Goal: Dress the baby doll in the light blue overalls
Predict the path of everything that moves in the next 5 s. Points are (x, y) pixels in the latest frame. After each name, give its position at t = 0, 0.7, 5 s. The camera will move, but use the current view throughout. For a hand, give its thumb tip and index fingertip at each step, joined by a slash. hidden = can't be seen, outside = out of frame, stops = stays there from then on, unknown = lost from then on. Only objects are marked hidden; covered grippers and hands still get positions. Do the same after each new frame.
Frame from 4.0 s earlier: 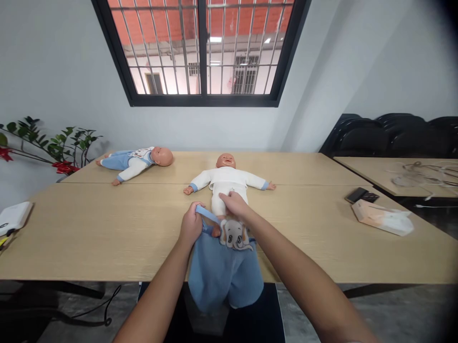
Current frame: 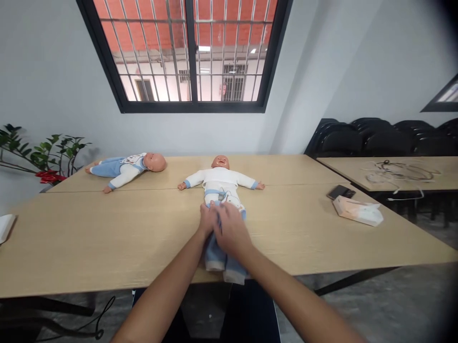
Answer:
light blue overalls: (225, 238) (217, 245) (224, 277)
left hand: (212, 199)/(212, 202) (209, 246)/(203, 240) (205, 312)/(222, 302)
right hand: (216, 222)/(214, 206) (223, 261)/(218, 260) (223, 240)/(219, 239)

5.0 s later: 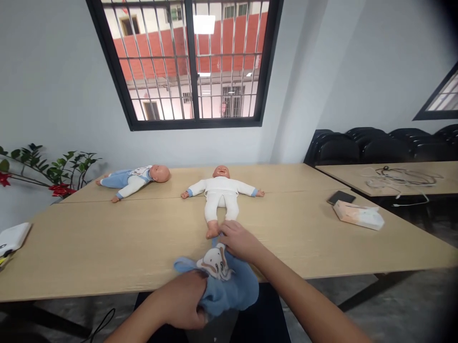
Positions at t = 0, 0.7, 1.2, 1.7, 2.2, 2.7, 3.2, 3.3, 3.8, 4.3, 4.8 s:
light blue overalls: (225, 280) (231, 263) (229, 264) (228, 265) (222, 262) (210, 262) (202, 261) (201, 260) (199, 259) (204, 259) (217, 214)
baby doll in white outfit: (221, 191) (221, 191) (220, 191) (218, 191) (218, 193) (219, 193) (220, 194) (220, 194) (220, 195) (220, 197) (217, 202)
left hand: (207, 314)/(223, 303) (211, 257)/(212, 254) (211, 264)/(214, 259) (206, 256)/(213, 244) (202, 243)/(204, 236) (194, 237)/(190, 237) (187, 231)/(184, 229) (183, 231)/(179, 231) (185, 229)/(188, 229) (190, 228)/(192, 235) (195, 246)/(191, 251)
right hand: (223, 244)/(220, 243) (247, 221)/(242, 217) (206, 203)/(211, 209) (208, 213)/(216, 213) (206, 215)/(211, 221) unknown

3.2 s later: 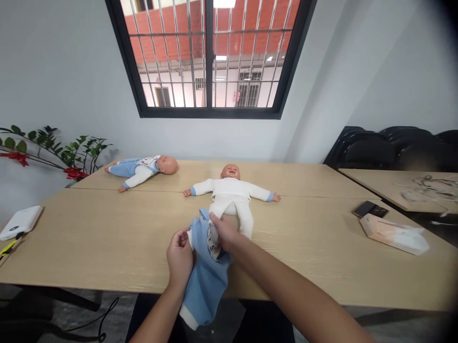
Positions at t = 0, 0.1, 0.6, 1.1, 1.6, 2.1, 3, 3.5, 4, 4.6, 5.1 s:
light blue overalls: (206, 268) (205, 267) (203, 266) (208, 267) (225, 216) (228, 214) (230, 223) (227, 227) (229, 225) (229, 224) (238, 229)
baby doll in white outfit: (230, 195) (230, 196) (231, 198) (230, 199) (227, 206) stops
left hand: (192, 234)/(189, 230) (188, 233)/(184, 232) (190, 232)/(194, 230) (195, 230)/(197, 238) (200, 252)/(195, 256) (216, 269)/(208, 276) (214, 204)/(212, 207) (206, 205)/(202, 204) (245, 201)/(244, 181) (238, 186)/(233, 196) (255, 205)/(246, 211)
right hand: (211, 212)/(207, 215) (210, 212)/(207, 213) (208, 212)/(208, 212) (213, 221)/(212, 227) (245, 179)/(244, 184) (213, 241)/(215, 234) (221, 259)/(220, 261) (248, 204)/(247, 205) (243, 184)/(244, 185) (246, 196)/(241, 200) (258, 197)/(258, 196)

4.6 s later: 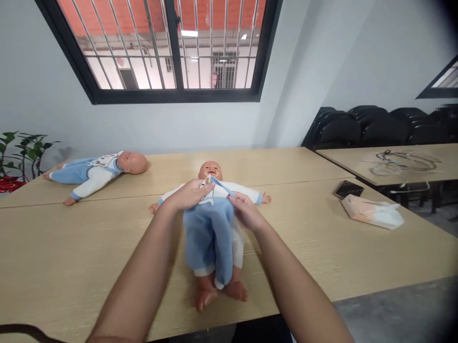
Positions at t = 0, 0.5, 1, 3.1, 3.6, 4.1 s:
light blue overalls: (210, 233) (222, 238) (215, 247) (223, 260) (228, 259) hidden
left hand: (217, 184)/(213, 195) (240, 206)/(230, 213) (236, 238)/(232, 219) unknown
right hand: (229, 195)/(224, 200) (243, 194)/(243, 192) (238, 286)/(236, 275) (252, 246)/(237, 238) (236, 228)/(238, 227) (240, 209)/(238, 214)

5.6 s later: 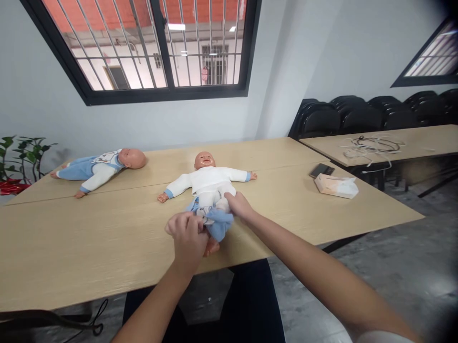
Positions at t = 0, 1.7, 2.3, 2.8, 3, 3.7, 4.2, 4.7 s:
light blue overalls: (213, 219) (209, 220) (211, 220) (225, 217) (222, 217) (219, 210) (225, 215) (229, 211)
baby doll in white outfit: (209, 186) (212, 193) (213, 193) (218, 196) (218, 196) (218, 196) (219, 196) (217, 193)
left hand: (198, 222)/(199, 227) (203, 238)/(200, 228) (206, 234)/(204, 231) (217, 252)/(216, 247) (215, 247)/(210, 243) (224, 247)/(218, 244) (254, 244)/(254, 239) (265, 243)/(269, 237)
right hand: (224, 193)/(225, 198) (214, 207)/(211, 198) (229, 223)/(224, 219) (241, 178)/(241, 176) (241, 181)/(242, 176) (239, 193)/(238, 191) (254, 225)/(255, 227) (253, 216)/(255, 214)

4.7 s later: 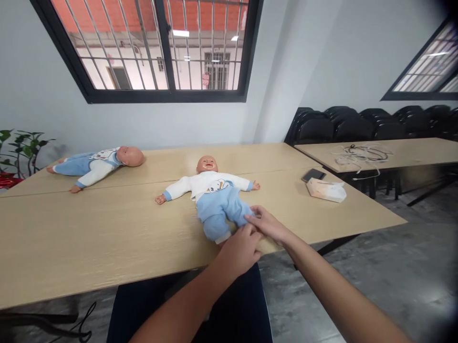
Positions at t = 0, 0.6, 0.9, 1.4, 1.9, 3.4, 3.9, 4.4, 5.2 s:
light blue overalls: (222, 210) (223, 210) (227, 212) (236, 212) (230, 211) (227, 214) (224, 212) (223, 217) (225, 218)
baby doll in white outfit: (211, 191) (212, 189) (212, 189) (217, 192) (216, 193) (217, 197) stops
left hand: (256, 241)/(259, 235) (205, 205)/(198, 212) (208, 208)/(208, 208) (221, 217)/(222, 219) (197, 195)/(199, 202) (205, 205)/(210, 201) unknown
right hand: (245, 214)/(247, 213) (208, 202)/(214, 185) (215, 210)/(217, 187) (227, 230)/(233, 199) (228, 230)/(229, 202) (241, 195)/(226, 206) (247, 200)/(230, 205) (247, 194)/(230, 195) (242, 196)/(241, 196)

